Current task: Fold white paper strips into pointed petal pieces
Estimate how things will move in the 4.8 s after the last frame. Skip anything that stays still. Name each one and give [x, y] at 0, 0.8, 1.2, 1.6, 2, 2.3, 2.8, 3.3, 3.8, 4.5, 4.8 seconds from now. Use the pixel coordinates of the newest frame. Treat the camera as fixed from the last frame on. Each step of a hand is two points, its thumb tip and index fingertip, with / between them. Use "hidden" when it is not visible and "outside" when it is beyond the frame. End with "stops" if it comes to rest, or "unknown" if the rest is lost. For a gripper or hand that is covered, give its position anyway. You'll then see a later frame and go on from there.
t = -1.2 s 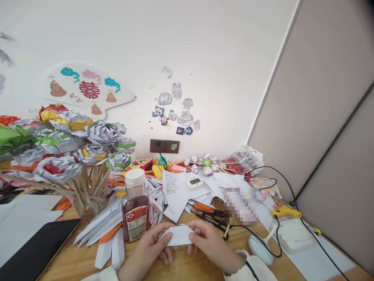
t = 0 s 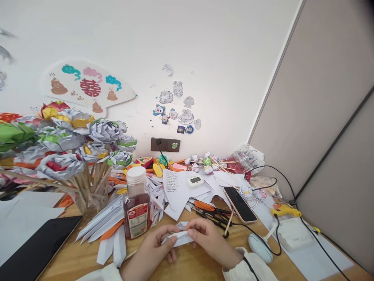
folded white paper petal: [179, 238] [181, 239] [179, 241] [179, 240] [179, 240] [182, 239] [183, 234] [183, 232] [185, 229] hidden hidden
left hand: [181, 236]/[181, 233] [178, 236]/[182, 237] [183, 239]/[183, 240] [180, 238]/[180, 239] [182, 242]/[182, 237] [181, 241]/[178, 238] [180, 237]/[177, 231] [179, 236]/[174, 233] [175, 229]/[176, 224] [178, 233]/[177, 235] [178, 237]/[177, 239]
right hand: [189, 232]/[185, 232] [188, 232]/[185, 235] [186, 235]/[184, 237] [186, 239]/[183, 240] [186, 241]/[184, 232] [190, 240]/[186, 232] [193, 234]/[191, 231] [196, 227]/[193, 226] [199, 222]/[195, 219] [174, 206]/[170, 195] [177, 221]/[177, 200]

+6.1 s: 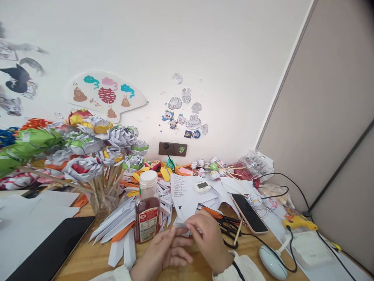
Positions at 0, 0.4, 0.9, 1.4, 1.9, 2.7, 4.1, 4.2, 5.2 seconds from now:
white paper strip: [182, 228] [178, 229] [177, 243] [176, 248] [179, 251] [179, 253] [184, 241] stops
left hand: [178, 227]/[188, 236] [173, 220]/[185, 225] [176, 223]/[185, 235] [179, 226]/[186, 241] [190, 243]/[192, 256] [190, 242]/[193, 264] [191, 270]/[195, 240] [191, 266]/[194, 240] [191, 267]/[197, 249]
right hand: [189, 225]/[186, 230] [181, 250]/[175, 251] [194, 220]/[190, 215] [186, 235]/[181, 226] [183, 233]/[185, 231] [186, 229]/[187, 234] [190, 221]/[193, 228] [191, 219]/[192, 226] [188, 222]/[181, 235]

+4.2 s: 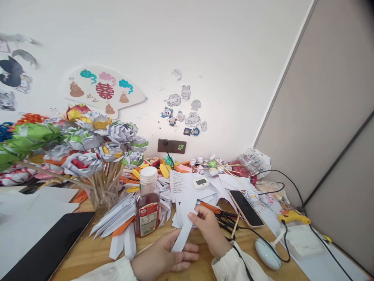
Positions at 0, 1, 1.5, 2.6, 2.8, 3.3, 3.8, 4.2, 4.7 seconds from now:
white paper strip: [183, 233] [183, 233] [184, 233] [180, 249] stops
left hand: [190, 257]/[193, 233] [190, 258]/[196, 242] [189, 259]/[194, 242] [187, 234]/[188, 241] [188, 236]/[187, 241] [188, 239]/[185, 240] [188, 235]/[185, 239] [187, 231]/[186, 238] [188, 235]/[189, 230]
right hand: [190, 214]/[191, 220] [187, 217]/[180, 229] unknown

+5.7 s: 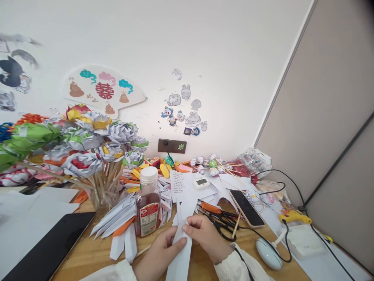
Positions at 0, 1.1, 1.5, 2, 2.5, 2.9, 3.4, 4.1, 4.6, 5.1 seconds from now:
white paper strip: [181, 254] [176, 254] [175, 254] [175, 255] [177, 258] [175, 253] [185, 257] [186, 258] [187, 261] [191, 264]
left hand: [191, 238]/[192, 236] [186, 230]/[186, 236] [186, 230]/[186, 237] [186, 231]/[186, 237] [189, 238]/[187, 246] [185, 230]/[184, 238] [185, 229]/[182, 240] [183, 228]/[181, 241] [186, 232]/[181, 244] [187, 237]/[185, 247]
right hand: [184, 227]/[181, 232] [185, 224]/[182, 232] [184, 225]/[184, 234] [184, 227]/[196, 240] [186, 224]/[197, 235] [185, 227]/[190, 235] [188, 233]/[194, 240] [187, 232]/[194, 239] [187, 234]/[193, 241] [189, 236]/[193, 241]

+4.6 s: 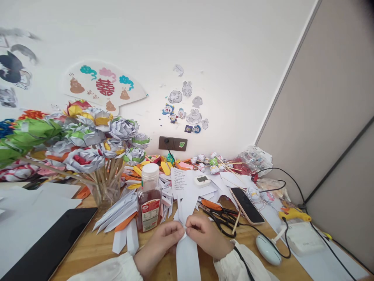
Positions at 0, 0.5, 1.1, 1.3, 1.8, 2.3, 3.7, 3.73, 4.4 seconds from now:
white paper strip: [188, 255] [191, 259] [191, 261] [191, 261] [191, 257] [188, 251] [182, 223] stops
left hand: [187, 228]/[182, 239] [188, 233]/[185, 242] [191, 235]/[184, 246] [193, 237]/[183, 246] [191, 234]/[186, 243] [188, 229]/[183, 238] [186, 227]/[187, 226] [187, 228]/[187, 225] [192, 239]/[187, 227]
right hand: [188, 230]/[193, 236] [189, 232]/[193, 237] [187, 231]/[191, 239] [188, 231]/[192, 239] [187, 223]/[191, 233] [189, 219]/[188, 226] [189, 234]/[189, 233] [189, 233]/[189, 233] [188, 230]/[187, 229]

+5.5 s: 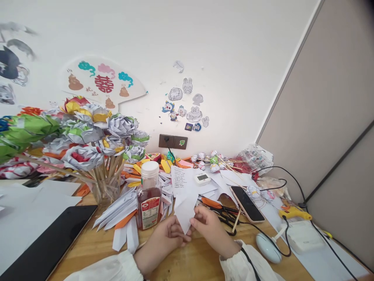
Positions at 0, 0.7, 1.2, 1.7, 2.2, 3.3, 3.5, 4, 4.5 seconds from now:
white paper strip: [185, 214] [187, 250] [187, 250] [187, 251] [186, 255] [181, 258] [180, 258] [180, 260] [178, 264]
left hand: [189, 240]/[187, 227] [188, 226]/[183, 235] [188, 225]/[183, 235] [187, 225]/[183, 235] [189, 228]/[184, 236] [189, 229]/[183, 239] [189, 229]/[183, 238] [189, 230]/[184, 239] [190, 229]/[186, 238]
right hand: [190, 220]/[191, 220] [188, 224]/[184, 218] [191, 218]/[188, 228] [189, 221]/[187, 229] [186, 233]/[191, 232] [188, 232]/[189, 234] [187, 234]/[189, 235] [187, 238]/[189, 236] [187, 243]/[184, 231]

